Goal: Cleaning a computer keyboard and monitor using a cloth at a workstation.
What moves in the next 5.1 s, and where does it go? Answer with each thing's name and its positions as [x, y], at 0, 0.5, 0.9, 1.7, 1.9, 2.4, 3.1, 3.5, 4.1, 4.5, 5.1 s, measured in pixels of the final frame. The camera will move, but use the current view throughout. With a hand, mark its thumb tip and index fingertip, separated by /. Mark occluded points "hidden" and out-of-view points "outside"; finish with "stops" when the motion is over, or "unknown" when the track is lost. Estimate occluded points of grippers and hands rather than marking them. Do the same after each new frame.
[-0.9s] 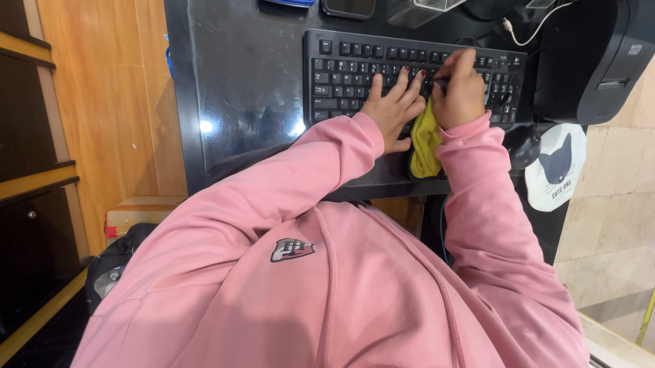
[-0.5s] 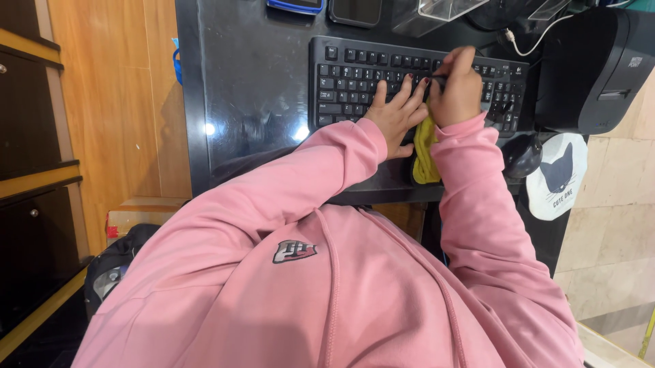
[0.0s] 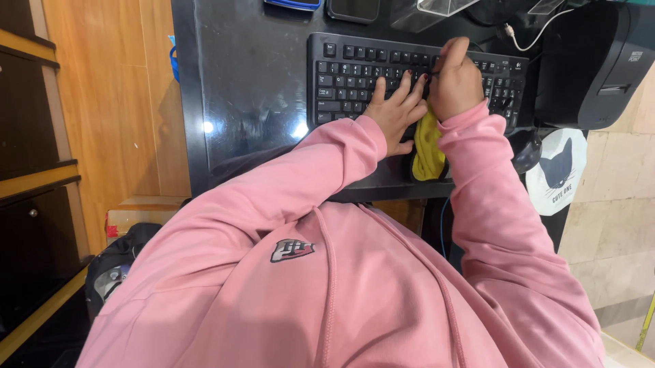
yellow and gray cleaning cloth: [428, 143] [457, 119] [458, 128] [555, 160] [498, 156] [452, 99] [369, 77] [358, 65] [513, 98] [597, 174] [480, 97]
left hand: [409, 145]/[420, 100] [415, 145]/[436, 116] [421, 140]/[424, 137] [429, 114]/[434, 95] [501, 143]/[510, 123] [491, 70]/[488, 59] [459, 63]/[455, 55] [442, 52]/[440, 51] [562, 82]/[549, 75] [413, 58]/[392, 9] [382, 112]/[373, 0]
right hand: [437, 75]/[449, 51] [453, 147]/[493, 120] [443, 170]/[453, 157] [595, 150]/[607, 140] [506, 141]/[513, 132] [513, 115]/[543, 95] [467, 136]/[509, 102] [463, 135]/[501, 103] [486, 143]/[504, 122] outside [468, 63]/[475, 48]

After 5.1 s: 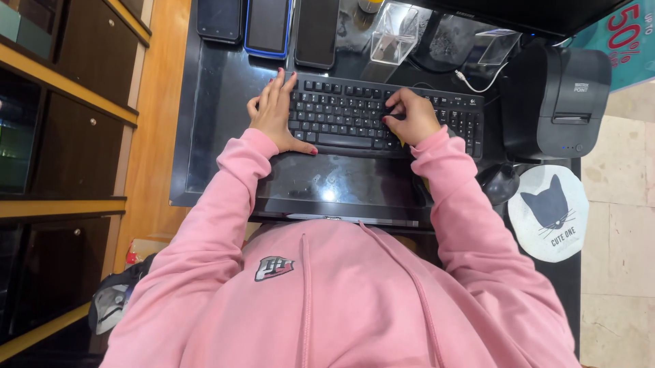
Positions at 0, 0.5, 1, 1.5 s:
yellow and gray cleaning cloth: [407, 145] [403, 152] [437, 136] [401, 146]
left hand: [314, 155]/[291, 75] [314, 157]/[290, 78] [312, 155]/[294, 80] [344, 161]/[348, 114]
right hand: [387, 117]/[390, 106] [385, 128]/[386, 125] [381, 130]/[386, 124] [389, 122]/[397, 118]

